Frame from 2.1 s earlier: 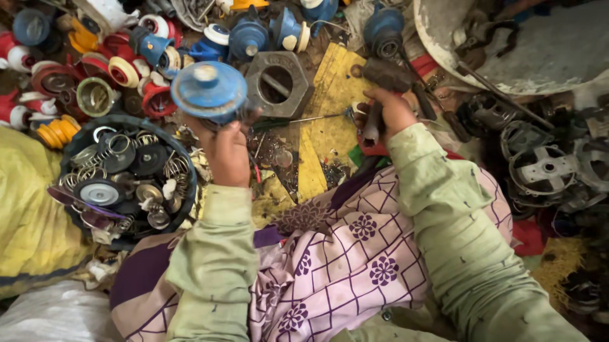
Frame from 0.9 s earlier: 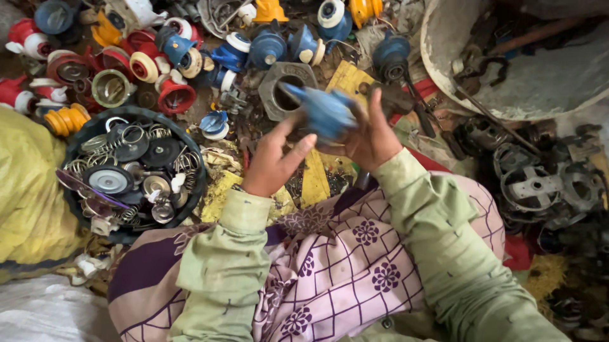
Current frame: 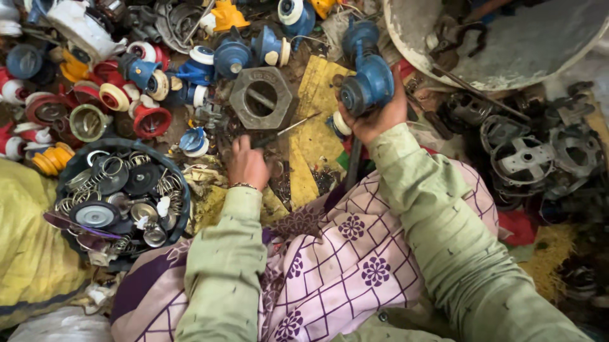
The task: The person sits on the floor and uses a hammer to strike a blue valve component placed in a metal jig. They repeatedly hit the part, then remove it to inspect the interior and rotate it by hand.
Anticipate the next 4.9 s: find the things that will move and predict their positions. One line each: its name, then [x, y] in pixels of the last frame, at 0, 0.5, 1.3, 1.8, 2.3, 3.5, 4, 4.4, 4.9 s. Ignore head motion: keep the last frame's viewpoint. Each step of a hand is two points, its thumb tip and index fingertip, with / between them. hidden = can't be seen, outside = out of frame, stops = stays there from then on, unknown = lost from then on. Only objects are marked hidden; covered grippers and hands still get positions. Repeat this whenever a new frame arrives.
blue gas regulator valve: [367, 85] [359, 90] [356, 95] [351, 98] [308, 132] [253, 184] [265, 138] [266, 139] [271, 138]
iron hammer: [355, 154] [355, 154] [355, 154] [355, 154] [355, 154] [355, 154] [355, 154] [364, 109] [337, 118]
hexagonal iron weight jig: [261, 98] [261, 98] [266, 98] [278, 120] stops
green-handled screwdriver: [281, 133] [318, 180] stops
left hand: [277, 160]/[263, 156] [272, 140]/[261, 114] [277, 131]/[270, 116] [301, 148]/[288, 132] [319, 185]/[277, 150] [251, 204]/[232, 168] [282, 150]/[252, 130] [287, 160]/[256, 140] [285, 162]/[254, 138]
right hand: [403, 67]/[358, 72] [393, 70]/[353, 71] [385, 74]/[354, 75] [381, 76]/[347, 81] [332, 107]/[303, 113] [306, 158]/[296, 154] [386, 82]/[381, 84] [348, 145]/[376, 112] [371, 86]/[360, 97]

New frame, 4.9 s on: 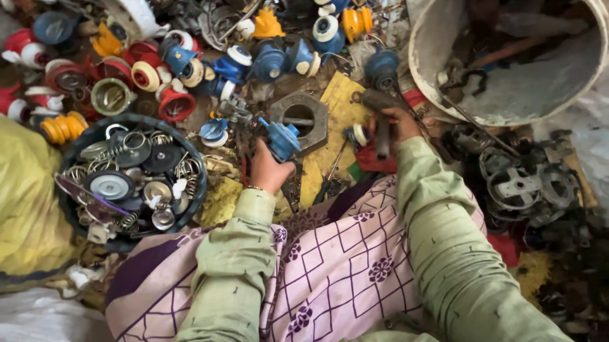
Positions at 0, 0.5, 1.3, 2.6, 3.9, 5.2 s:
blue gas regulator valve: [282, 140] [285, 138] [288, 136] [285, 136] [276, 144] [339, 138]
iron hammer: [381, 114] [364, 104] [351, 153] [335, 130] [302, 136] [364, 113]
hexagonal iron weight jig: [300, 120] [300, 120] [300, 120] [300, 120] [300, 120] [289, 130]
left hand: [292, 164]/[265, 137] [294, 163]/[271, 144] [298, 162]/[272, 143] [296, 161]/[274, 144] [290, 166]/[271, 158] [306, 155]/[276, 120]
right hand: [382, 105]/[371, 114] [365, 141]/[373, 119] [380, 187]/[370, 170] [349, 152]/[347, 166] [307, 156]/[327, 166] [367, 118]/[333, 122]

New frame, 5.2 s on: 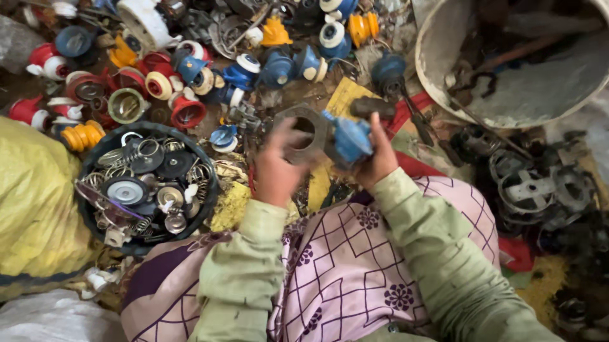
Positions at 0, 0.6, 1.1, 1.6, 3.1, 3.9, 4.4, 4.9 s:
blue gas regulator valve: [349, 141] [361, 136] [362, 136] [359, 131] [280, 158] [303, 172] stops
left hand: [317, 158]/[287, 124] [312, 164]/[260, 125] [301, 167]/[272, 115] [300, 167]/[300, 103] [300, 175]/[282, 157] [306, 194]/[292, 159] [312, 196]/[298, 165] [312, 194]/[294, 164]
right hand: [378, 121]/[343, 124] [393, 119]/[361, 122] [394, 121]/[359, 122] [392, 116]/[357, 120] [334, 148]/[307, 151] [324, 161]/[319, 144] [319, 175]/[315, 165] [321, 177]/[316, 163]

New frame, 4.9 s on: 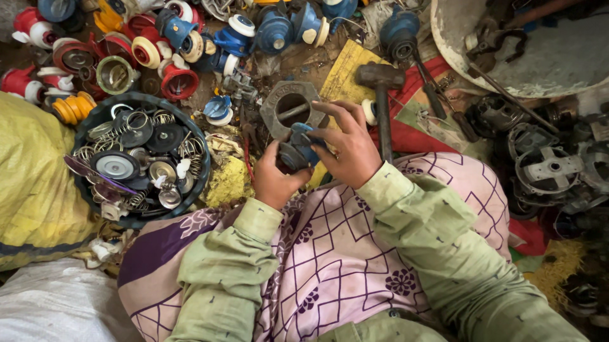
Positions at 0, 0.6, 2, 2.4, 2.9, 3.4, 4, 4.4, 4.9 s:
blue gas regulator valve: [299, 148] [293, 142] [300, 149] [304, 147] [300, 144] [305, 150] [316, 146] [318, 143] [288, 138]
left hand: [310, 168]/[291, 137] [297, 160]/[289, 144] [315, 167]/[291, 140] [311, 167]/[299, 146] [302, 159]/[295, 145] [274, 140]/[300, 157] [293, 146]/[300, 155] [292, 145]/[275, 128] [302, 157]/[287, 134]
right hand: [318, 150]/[312, 135] [348, 105]/[338, 117] [315, 150]/[312, 138] [340, 121]/[344, 113] [323, 126]/[322, 129] [321, 138]/[318, 138] [330, 134]/[325, 136] [332, 146]/[324, 146] [325, 139]/[326, 143]

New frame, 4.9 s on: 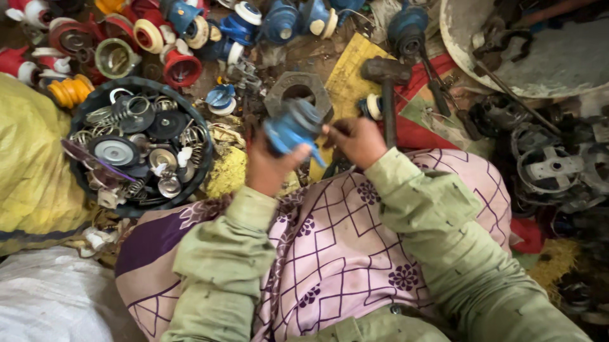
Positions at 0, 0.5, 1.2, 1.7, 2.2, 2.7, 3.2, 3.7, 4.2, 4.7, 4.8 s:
blue gas regulator valve: [293, 128] [279, 133] [287, 129] [288, 118] [293, 121] [296, 114] [296, 113] [292, 113] [288, 115] stops
iron hammer: [387, 88] [387, 88] [389, 87] [378, 57] [299, 118] [407, 101] [361, 84] [316, 108] [405, 65] [327, 101] [355, 85]
left hand: [307, 148]/[292, 125] [298, 149]/[276, 132] [307, 148]/[285, 140] [306, 140]/[286, 141] [312, 139]/[296, 141] [313, 138]/[293, 137] [311, 136]/[286, 126] [310, 139]/[287, 125] [298, 140]/[268, 120] [301, 138]/[274, 129] [301, 139]/[276, 130]
right hand: [329, 132]/[329, 137] [341, 109]/[340, 114] [374, 84]/[374, 102] [370, 124]/[396, 71] [323, 155]/[335, 145] [346, 142]/[351, 136] [366, 125]/[365, 143] [329, 139]/[345, 151] [373, 127]/[368, 138] [342, 137]/[344, 153] [358, 130]/[356, 150]

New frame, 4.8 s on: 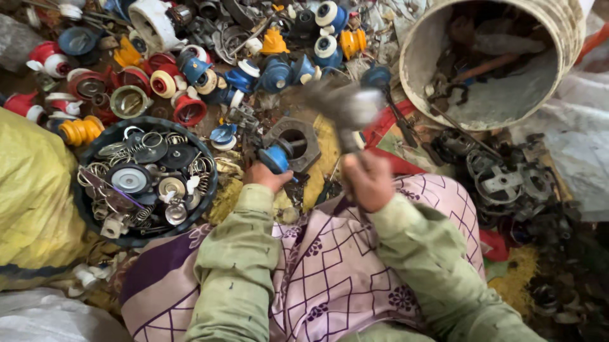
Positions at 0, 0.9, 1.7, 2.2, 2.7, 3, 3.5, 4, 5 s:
blue gas regulator valve: [276, 157] [278, 156] [275, 155] [275, 156] [276, 158] [277, 157] [277, 159] [275, 161] [268, 144]
iron hammer: [345, 119] [461, 69] [386, 91] [293, 144] [520, 56] [448, 69] [360, 104] [332, 127] [335, 144]
left hand: [291, 175]/[266, 169] [295, 174]/[270, 166] [291, 174]/[267, 164] [293, 174]/[270, 164] [293, 176]/[268, 167] [294, 177]/[270, 167] [295, 178]/[272, 168] [298, 176]/[279, 165] [279, 161]/[264, 155]
right hand: [346, 158]/[345, 176] [401, 151]/[384, 157] [380, 141]/[386, 138] [312, 160]/[322, 171] [451, 127]/[430, 126] [351, 133]/[347, 133] [361, 141]/[355, 158] [324, 143]/[329, 160] [312, 158]/[322, 172]

